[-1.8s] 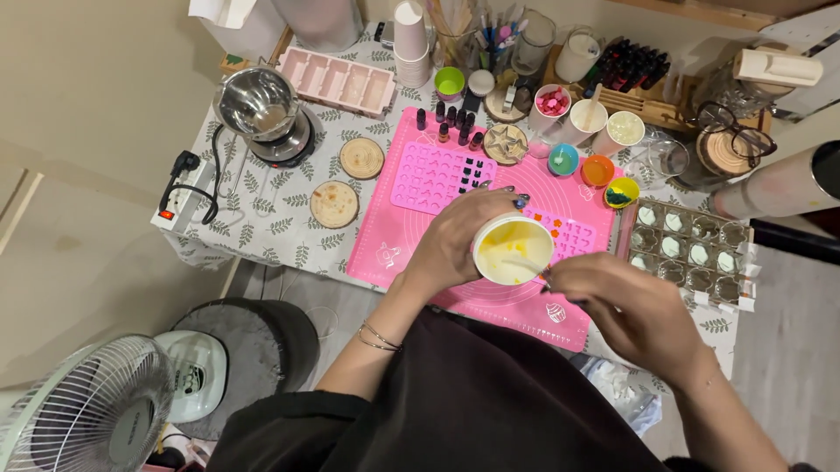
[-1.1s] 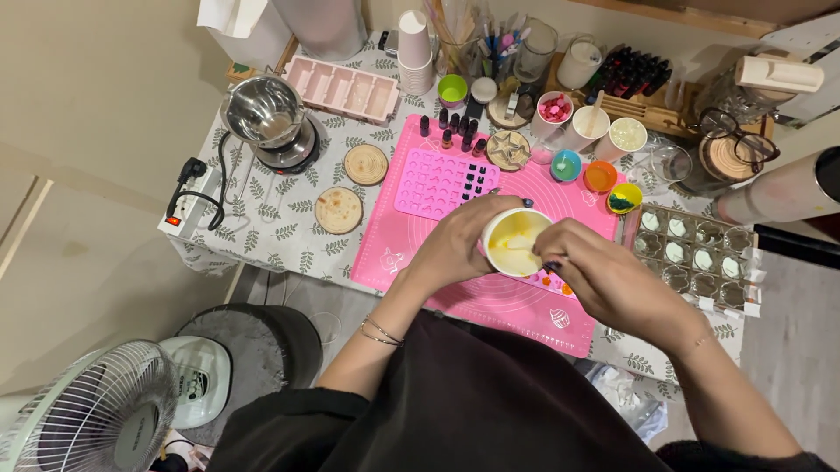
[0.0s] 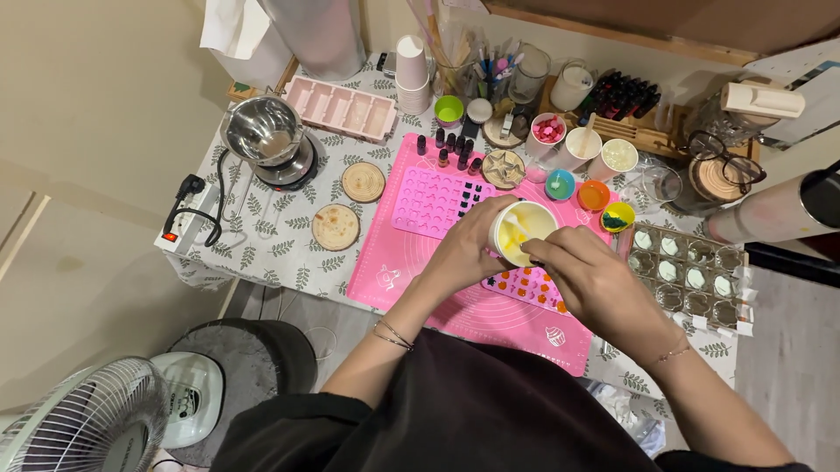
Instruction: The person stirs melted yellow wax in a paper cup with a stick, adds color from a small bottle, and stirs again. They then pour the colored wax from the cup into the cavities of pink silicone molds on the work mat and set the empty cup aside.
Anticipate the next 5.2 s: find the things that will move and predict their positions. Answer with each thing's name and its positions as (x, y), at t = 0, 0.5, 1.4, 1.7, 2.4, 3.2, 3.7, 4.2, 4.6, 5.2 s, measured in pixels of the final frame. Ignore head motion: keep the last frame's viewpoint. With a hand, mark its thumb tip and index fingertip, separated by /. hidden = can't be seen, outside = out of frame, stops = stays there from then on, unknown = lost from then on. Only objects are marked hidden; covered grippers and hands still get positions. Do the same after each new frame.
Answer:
white paper cup of yellow wax: (522, 232) (513, 230) (493, 243) (494, 245) (491, 243) (501, 251) (505, 248) (503, 250) (503, 257) (526, 265)
white plastic spoon: (521, 232) (509, 228) (493, 244) (494, 248) (490, 246) (506, 243) (509, 242) (494, 259) (501, 266) (530, 258)
left hand: (519, 266)/(517, 199) (518, 264)/(505, 201) (501, 269)/(491, 213) (501, 269)/(490, 213) (503, 269)/(489, 212) (499, 263)/(495, 216) (510, 271)/(504, 217) (508, 270)/(501, 218) (506, 272)/(499, 223) (528, 285)/(526, 229)
right hand: (542, 269)/(532, 249) (525, 250)/(516, 233) (520, 261)/(508, 252) (521, 263)/(512, 253) (512, 265)/(500, 255) (525, 272)/(516, 261) (530, 275)/(517, 261) (520, 288)/(508, 275) (531, 287)/(520, 278) (555, 285)/(542, 276)

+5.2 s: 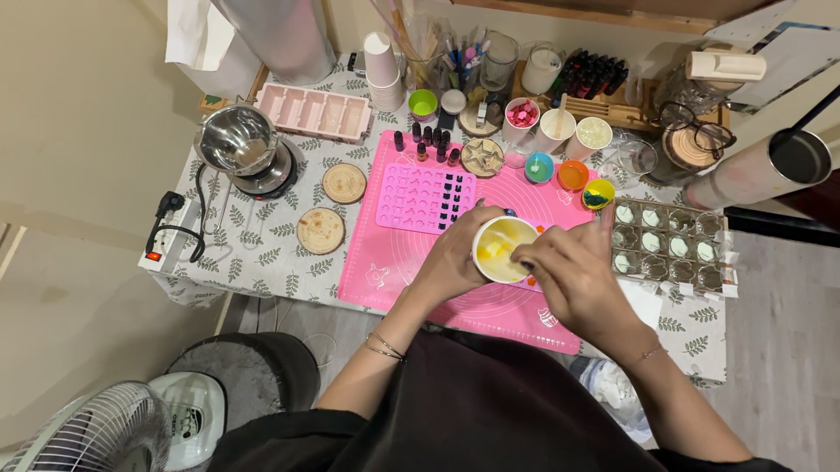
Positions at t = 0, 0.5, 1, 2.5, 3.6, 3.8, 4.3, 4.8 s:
white paper cup of yellow wax: (504, 249) (513, 245) (503, 245) (487, 245) (492, 240) (488, 240) stops
white plastic spoon: (505, 241) (510, 248) (499, 252) (495, 235) (501, 235) (496, 238) (487, 234) (489, 245)
left hand: (508, 270)/(501, 214) (512, 267)/(511, 215) (507, 273)/(501, 217) (505, 267)/(487, 213) (485, 251)/(491, 208) (487, 261)/(493, 209) (484, 260)/(485, 206) (488, 257)/(487, 216)
right hand: (532, 265)/(518, 258) (531, 274)/(522, 265) (517, 282)/(507, 266) (518, 262)/(502, 249) (525, 263)/(509, 247) (521, 263)/(507, 247) (508, 244)/(499, 236) (509, 241)/(502, 237)

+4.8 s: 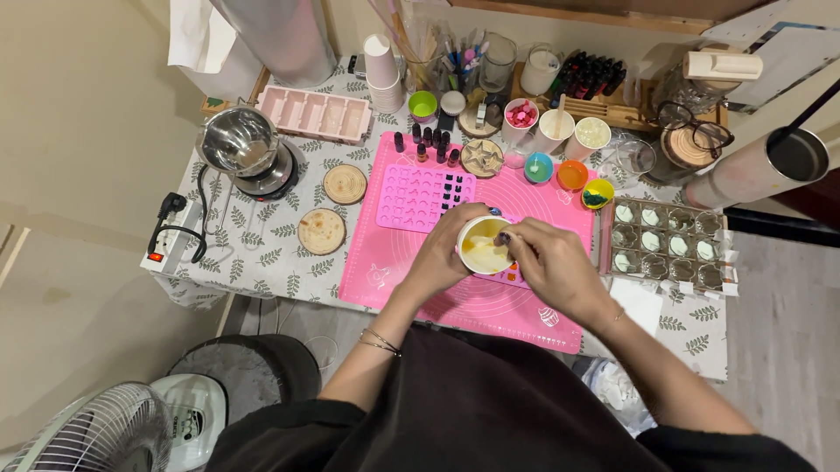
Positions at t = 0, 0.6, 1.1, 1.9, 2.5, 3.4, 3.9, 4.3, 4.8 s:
white paper cup of yellow wax: (486, 245) (484, 240) (483, 237) (483, 215) (473, 220) (460, 218) (451, 218) (450, 256) (480, 241)
white plastic spoon: (488, 244) (489, 238) (491, 239) (483, 218) (476, 228) (470, 228) (498, 222) (504, 222) (536, 227)
left hand: (488, 256)/(486, 214) (484, 245)/(482, 208) (488, 260)/(491, 207) (493, 233)/(472, 183) (486, 241)/(465, 191) (474, 234)/(440, 193) (474, 240)/(436, 196) (463, 276)/(438, 236) (489, 258)/(473, 221)
right hand: (509, 240)/(502, 236) (505, 244)/(500, 238) (511, 247)/(504, 238) (502, 233)/(495, 222) (504, 232)/(490, 230) (514, 243)/(494, 235) (543, 236)/(520, 228) (553, 241)/(532, 229) (576, 262)/(561, 241)

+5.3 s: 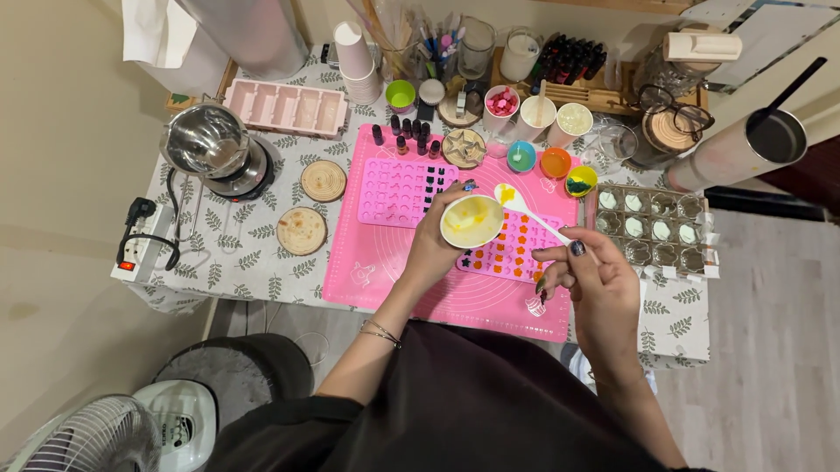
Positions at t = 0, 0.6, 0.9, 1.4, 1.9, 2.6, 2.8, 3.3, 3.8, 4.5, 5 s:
white paper cup of yellow wax: (471, 222) (472, 223) (469, 223) (482, 244) (476, 253) (483, 259) (481, 261) (480, 260) (480, 264) (481, 249) (482, 251)
white plastic spoon: (532, 215) (504, 232) (537, 204) (506, 180) (490, 182) (489, 192) (484, 196) (485, 188) (489, 198) (480, 189) (477, 193)
left hand: (480, 239)/(466, 196) (480, 259)/(463, 202) (482, 257)/(468, 205) (486, 288)/(490, 229) (475, 296)/(479, 235) (479, 292)/(484, 237) (477, 292)/(483, 237) (476, 287)/(477, 237) (482, 290)/(473, 243) (481, 279)/(477, 226) (482, 281)/(482, 227)
right hand: (577, 247)/(562, 233) (537, 272)/(534, 252) (583, 243)/(572, 226) (489, 273)/(498, 207) (488, 287)/(488, 210) (494, 290)/(490, 231) (493, 289)/(487, 234) (492, 286)/(491, 234) (492, 285)/(494, 235) (495, 278)/(492, 234) (501, 272)/(498, 233)

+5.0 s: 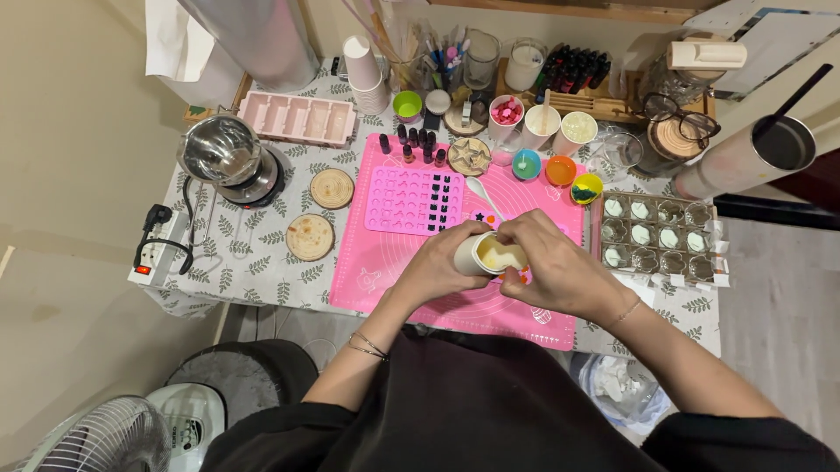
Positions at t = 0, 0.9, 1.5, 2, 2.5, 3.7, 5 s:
white paper cup of yellow wax: (488, 254) (494, 220) (462, 228) (455, 224) (436, 219) (474, 206) (469, 220)
white plastic spoon: (483, 197) (510, 147) (560, 195) (600, 194) (568, 134) hidden hidden
left hand: (488, 284)/(488, 231) (514, 245)/(478, 188) (489, 251)/(465, 208) (480, 245)/(459, 209) (464, 235)/(437, 196) (482, 214)/(470, 178) (486, 234)/(461, 188)
right hand: (506, 274)/(503, 236) (517, 242)/(527, 187) (597, 216)/(579, 212) (620, 229)/(623, 217) (591, 129)/(595, 127) (483, 187)/(490, 177) (479, 205)/(478, 193)

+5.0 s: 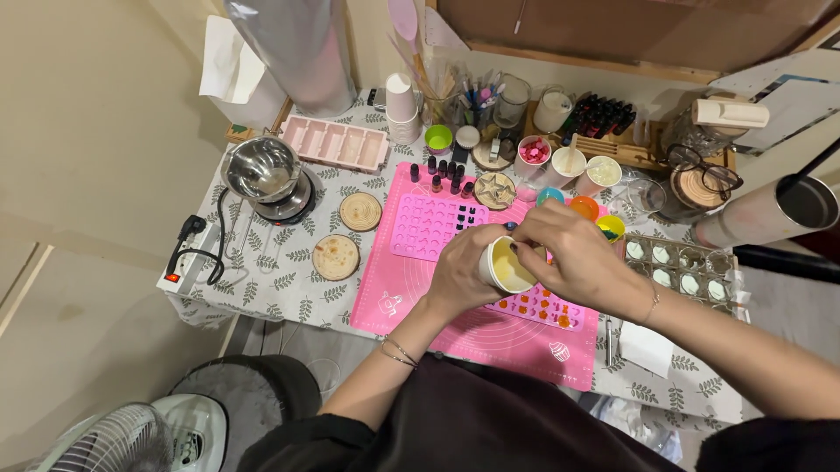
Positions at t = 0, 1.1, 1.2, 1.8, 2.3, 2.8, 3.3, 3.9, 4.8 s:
white paper cup of yellow wax: (508, 265) (520, 289) (521, 289) (502, 270) (500, 271) (498, 266) (495, 257) (492, 250) (513, 239)
left hand: (521, 278)/(503, 233) (535, 322)/(518, 252) (533, 320)/(516, 252) (515, 296)/(491, 239) (514, 296)/(496, 245) (515, 285)/(495, 240) (511, 269)/(492, 226) (521, 274)/(493, 221) (527, 285)/(501, 204)
right hand: (521, 251)/(519, 240) (532, 288)/(531, 280) (533, 286)/(530, 282) (516, 307)/(510, 255) (513, 295)/(510, 257) (509, 289)/(501, 254) (495, 276)/(496, 249) (496, 256)/(493, 234) (526, 230)/(511, 222)

